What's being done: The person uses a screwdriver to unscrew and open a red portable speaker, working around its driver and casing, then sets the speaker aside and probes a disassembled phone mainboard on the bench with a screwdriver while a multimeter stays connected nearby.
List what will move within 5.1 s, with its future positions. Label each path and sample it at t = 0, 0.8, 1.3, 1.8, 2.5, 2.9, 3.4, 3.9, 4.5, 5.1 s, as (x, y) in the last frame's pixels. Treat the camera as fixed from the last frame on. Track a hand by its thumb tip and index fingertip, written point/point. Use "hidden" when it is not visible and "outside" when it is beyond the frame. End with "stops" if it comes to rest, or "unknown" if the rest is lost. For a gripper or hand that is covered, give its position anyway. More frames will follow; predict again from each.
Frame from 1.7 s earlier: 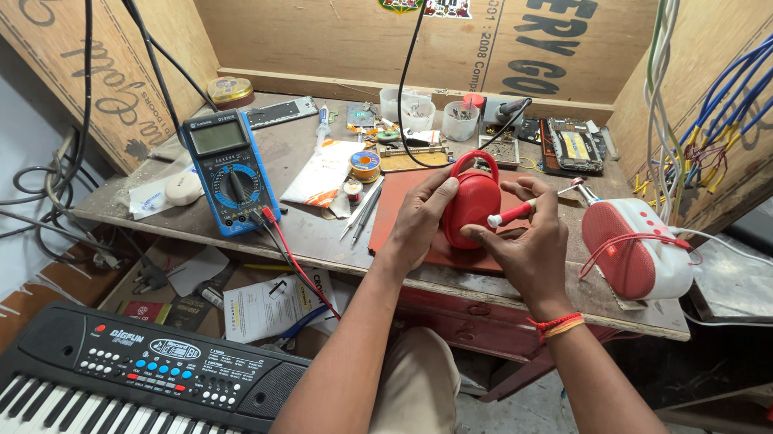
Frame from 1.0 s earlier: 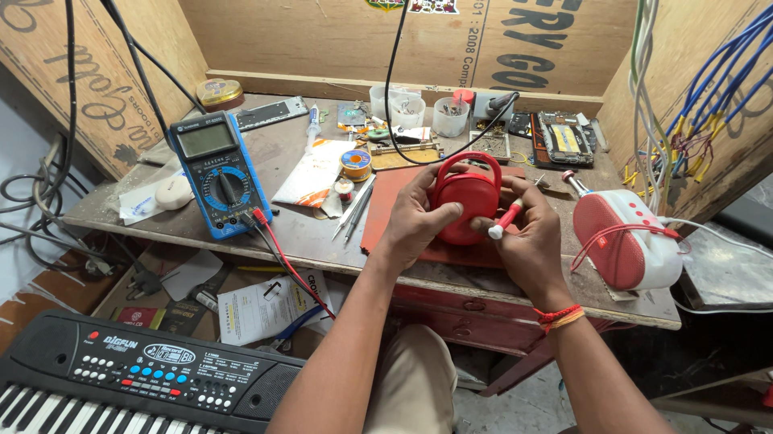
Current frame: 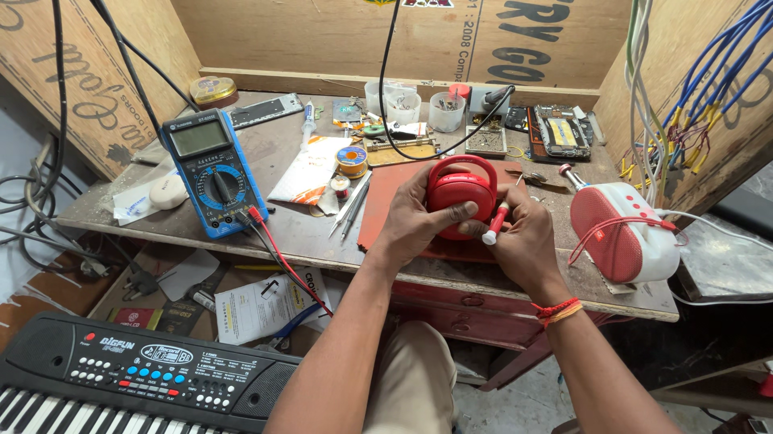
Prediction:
red portable speaker with loop handle: (461, 199) (452, 189) (461, 190) (463, 187) (468, 192) (470, 195) (470, 192) (481, 187) (480, 190) (487, 183)
red screwdriver with white cap: (501, 213) (498, 213) (520, 212) (521, 209) (507, 210) (502, 213) (509, 210) (522, 203) (520, 201) (537, 204)
left hand: (472, 209)/(466, 170) (434, 162)/(442, 152) (441, 172)/(449, 155) (432, 177)/(445, 155) (467, 194)/(464, 165) (471, 198)/(466, 168) (469, 199)/(464, 167) (449, 184)/(449, 166) (440, 176)/(446, 173) (457, 179)/(426, 173)
right hand: (459, 227)/(474, 200) (456, 227)/(473, 179) (491, 192)/(486, 181) (472, 207)/(497, 175) (468, 209)/(489, 182) (460, 215)/(482, 185) (462, 218)/(486, 192) (490, 195)/(507, 179) (489, 190)/(508, 175) (509, 186)/(527, 175)

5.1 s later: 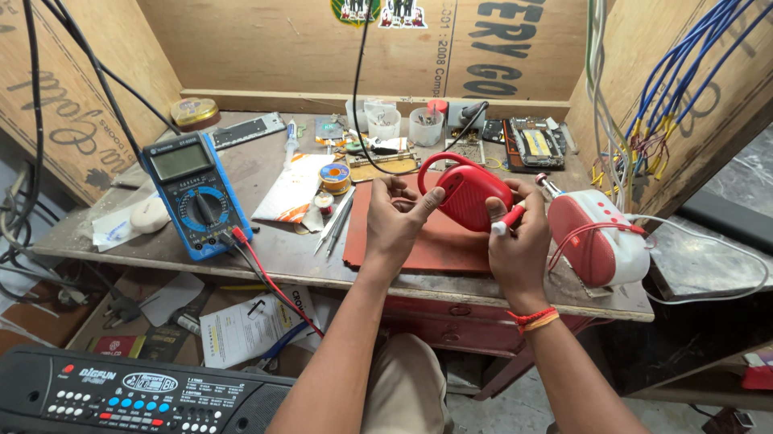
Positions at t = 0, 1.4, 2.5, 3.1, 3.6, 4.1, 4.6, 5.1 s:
red portable speaker with loop handle: (469, 194) (450, 200) (459, 208) stops
red screwdriver with white cap: (517, 212) (486, 218) (516, 222) (510, 226) stops
left hand: (440, 191)/(409, 186) (458, 220)/(453, 195) (465, 240)/(463, 198) (464, 231)/(451, 190) (466, 231)/(453, 189) (465, 232)/(451, 190) (465, 234)/(453, 191) (462, 232)/(445, 186)
right hand: (489, 196)/(506, 184) (448, 232)/(471, 179) (484, 211)/(490, 200) stops

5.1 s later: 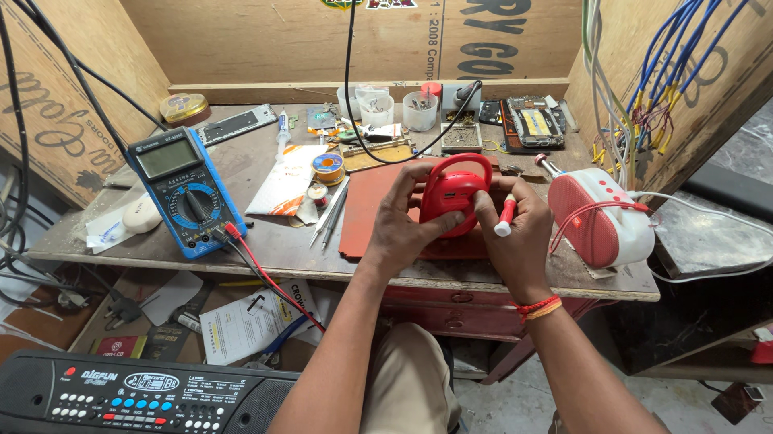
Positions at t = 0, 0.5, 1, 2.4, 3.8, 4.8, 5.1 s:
red portable speaker with loop handle: (455, 194) (457, 195) (444, 196) (432, 215) (392, 194) (31, 186) (76, 193)
red screwdriver with white cap: (508, 210) (509, 210) (502, 208) (486, 225) (508, 198) (484, 206) (484, 206)
left hand: (462, 218)/(442, 172) (460, 218)/(445, 175) (447, 217)/(431, 178) (409, 199)/(432, 199) (388, 183)/(394, 161) (96, 174)/outside (129, 190)/(29, 170)
right hand: (478, 193)/(484, 184) (479, 194)/(485, 188) (459, 202)/(478, 177) (430, 241)/(459, 203) (471, 188)/(484, 181) (451, 203)/(465, 199) (449, 204)/(464, 202)

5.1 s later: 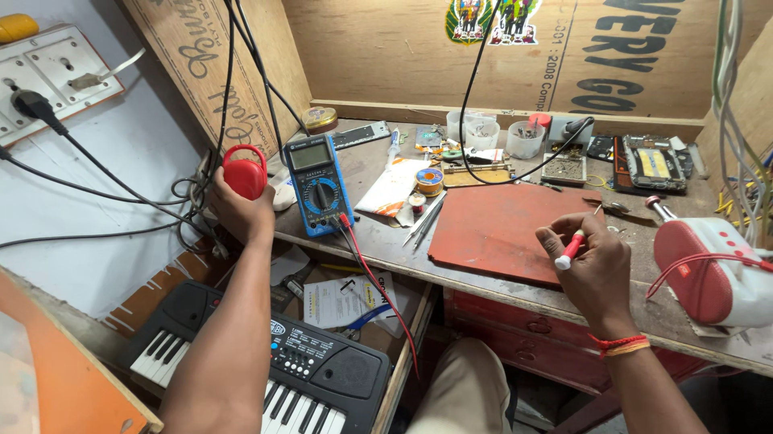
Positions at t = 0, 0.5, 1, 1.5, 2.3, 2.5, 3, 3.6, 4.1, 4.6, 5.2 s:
red portable speaker with loop handle: (244, 174) (257, 182) stops
red screwdriver with white cap: (577, 241) (574, 242) (575, 242) (589, 238) (581, 239) (586, 196) (643, 155) (648, 151) (615, 159) (568, 244) (626, 195)
disassembled phone chassis with mainboard: (653, 164) (653, 164) (653, 164) (653, 164) (653, 164) (653, 164) (653, 164) hidden hidden (525, 240) (522, 249)
left hand: (270, 178)/(214, 153) (274, 176)/(246, 165) (213, 139)/(177, 148) (522, 240)/(506, 238) (493, 200)/(484, 215) (489, 194)/(480, 208) (500, 206)/(489, 219) (503, 205)/(489, 220) (499, 199)/(486, 212) (481, 180)/(471, 199) (501, 206)/(488, 217)
right hand: (539, 233)/(556, 233) (537, 234)/(553, 234) (537, 233)/(553, 234) (562, 217)/(564, 222) (558, 224)/(565, 227) (563, 187)/(574, 186) (611, 170)/(653, 163) (615, 165)/(669, 154) (593, 181)/(647, 162) (548, 271)/(557, 218) (607, 190)/(577, 190)

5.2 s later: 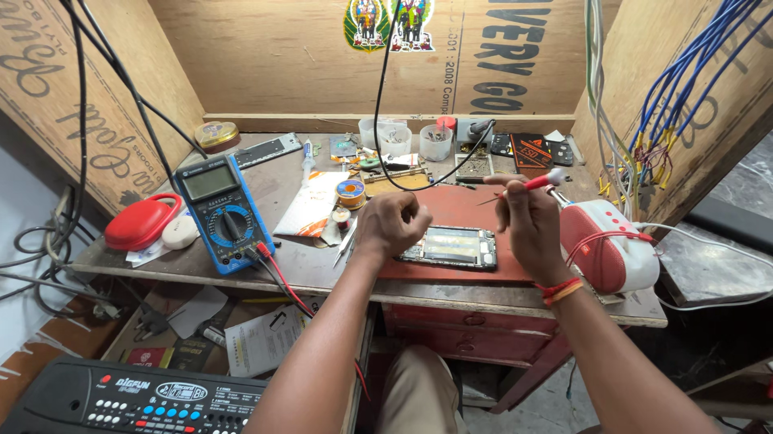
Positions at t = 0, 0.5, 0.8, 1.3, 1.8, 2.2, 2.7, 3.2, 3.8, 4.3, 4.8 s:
red screwdriver with white cap: (529, 186) (537, 194) (536, 192) (515, 200) (511, 202) (507, 206) (499, 207) stops
left hand: (424, 208)/(413, 221) (452, 272)/(445, 231) stops
right hand: (513, 183)/(488, 186) (521, 190)/(530, 192) (517, 194)/(557, 163) (504, 205)/(525, 174) (500, 205)/(519, 173) (488, 215)/(512, 180) (484, 220)/(501, 184) (491, 213)/(506, 175) (484, 220)/(501, 183) (490, 213)/(500, 176) (498, 212)/(503, 177)

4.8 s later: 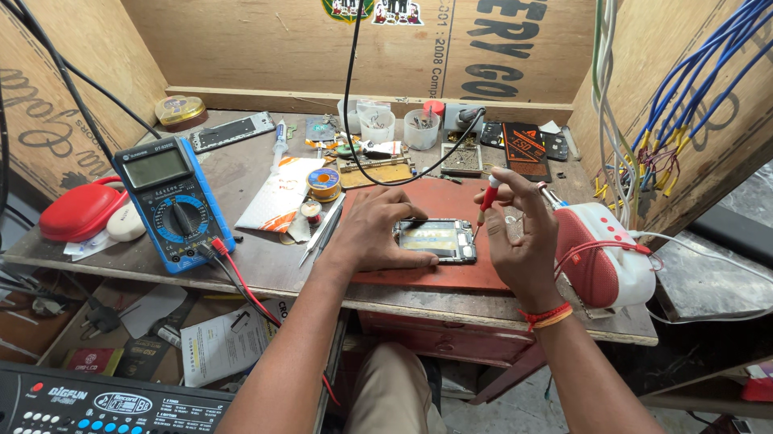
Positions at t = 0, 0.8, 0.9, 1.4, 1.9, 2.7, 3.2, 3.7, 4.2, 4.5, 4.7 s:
right hand: (484, 209)/(492, 172) (476, 208)/(499, 174) (481, 207)/(501, 172) (480, 212)/(494, 177) (472, 211)/(489, 173) (472, 215)/(487, 171) (481, 209)/(492, 168) (494, 206)/(505, 166) stops

